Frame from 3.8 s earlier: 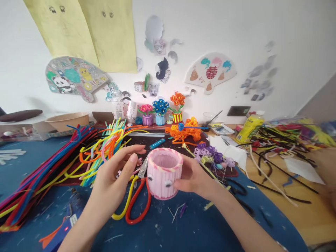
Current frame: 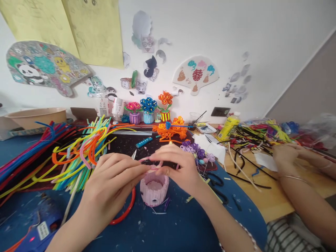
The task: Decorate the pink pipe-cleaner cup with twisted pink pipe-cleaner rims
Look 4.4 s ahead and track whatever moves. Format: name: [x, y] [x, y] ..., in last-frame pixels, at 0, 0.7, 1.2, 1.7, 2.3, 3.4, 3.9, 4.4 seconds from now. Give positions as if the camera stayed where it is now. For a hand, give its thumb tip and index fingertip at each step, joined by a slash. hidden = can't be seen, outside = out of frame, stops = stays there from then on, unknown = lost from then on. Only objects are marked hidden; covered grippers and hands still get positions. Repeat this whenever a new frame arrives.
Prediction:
pink pipe-cleaner cup with googly eyes: [154, 190] [152, 186] [150, 198] [154, 181] [155, 183] [152, 185] stops
twisted pink pipe-cleaner ring: [153, 165] [152, 177] [155, 186] [156, 170] [155, 181] [153, 176] stops
left hand: [141, 175]/[148, 171] [142, 182]/[151, 182] [144, 178]/[156, 172] [146, 180]/[157, 167] [149, 199]/[156, 182] [141, 185]/[151, 174] [160, 196]/[159, 170] [148, 190]/[154, 188]
right hand: [156, 173]/[152, 158] [154, 208]/[149, 164] [154, 218]/[142, 167] [158, 202]/[151, 160] [160, 203]/[147, 165] [161, 202]/[148, 168] [158, 207]/[146, 164] [159, 202]/[146, 165]

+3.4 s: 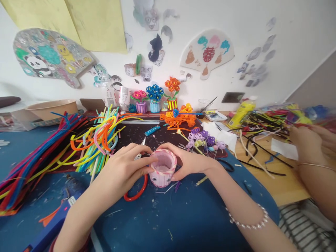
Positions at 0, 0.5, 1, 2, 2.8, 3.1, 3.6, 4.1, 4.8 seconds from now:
left hand: [152, 169]/[161, 159] [170, 179]/[169, 155] [159, 173]/[165, 171] [154, 156]/[158, 150] [154, 158]/[156, 155] [153, 160]/[153, 167] [161, 176]/[161, 176] [136, 162]/[135, 166] [150, 156]/[142, 169]
right hand: [171, 184]/[157, 153] [169, 188]/[155, 150] [170, 184]/[155, 151] [161, 159]/[160, 163] [164, 154]/[163, 157] [171, 154]/[170, 153] [166, 179]/[154, 150] [168, 181]/[158, 141] [165, 188]/[153, 146]

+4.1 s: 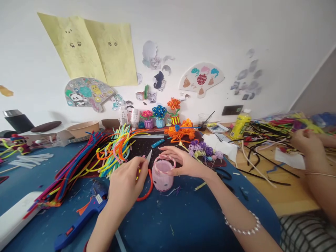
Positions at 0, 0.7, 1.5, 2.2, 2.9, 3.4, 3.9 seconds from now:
twisted pink pipe-cleaner ring: [164, 165] [163, 168] [163, 170] [163, 169] [163, 169] [160, 169] [158, 168]
left hand: [145, 164]/[145, 168] [155, 162]/[150, 172] [155, 162]/[150, 172] [156, 161]/[150, 171] [134, 157]/[132, 162] unknown
right hand: [168, 179]/[161, 150] [166, 184]/[157, 153] [165, 184]/[157, 155] [165, 184]/[157, 157] [169, 188]/[158, 154] [165, 183]/[158, 153] [157, 180]/[161, 183]

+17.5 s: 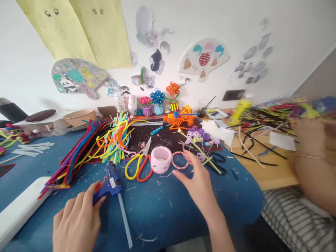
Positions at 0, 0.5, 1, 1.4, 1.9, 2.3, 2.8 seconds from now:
twisted pink pipe-cleaner ring: [180, 160] [180, 160] [186, 156] [167, 154] [160, 151] [162, 153] [164, 149]
blue hot glue gun: [111, 183] [113, 159] stops
left hand: [103, 196]/[98, 184] [129, 175]/[127, 168] [172, 158]/[170, 160] [157, 150]/[155, 155] [149, 146]/[146, 152] [154, 144]/[151, 151] [153, 137]/[151, 143]
right hand: [177, 168]/[183, 151] [188, 157]/[190, 161] [198, 151]/[198, 157] [180, 148]/[180, 154] [172, 147]/[172, 150] [172, 147]/[174, 154] [171, 143]/[174, 152]

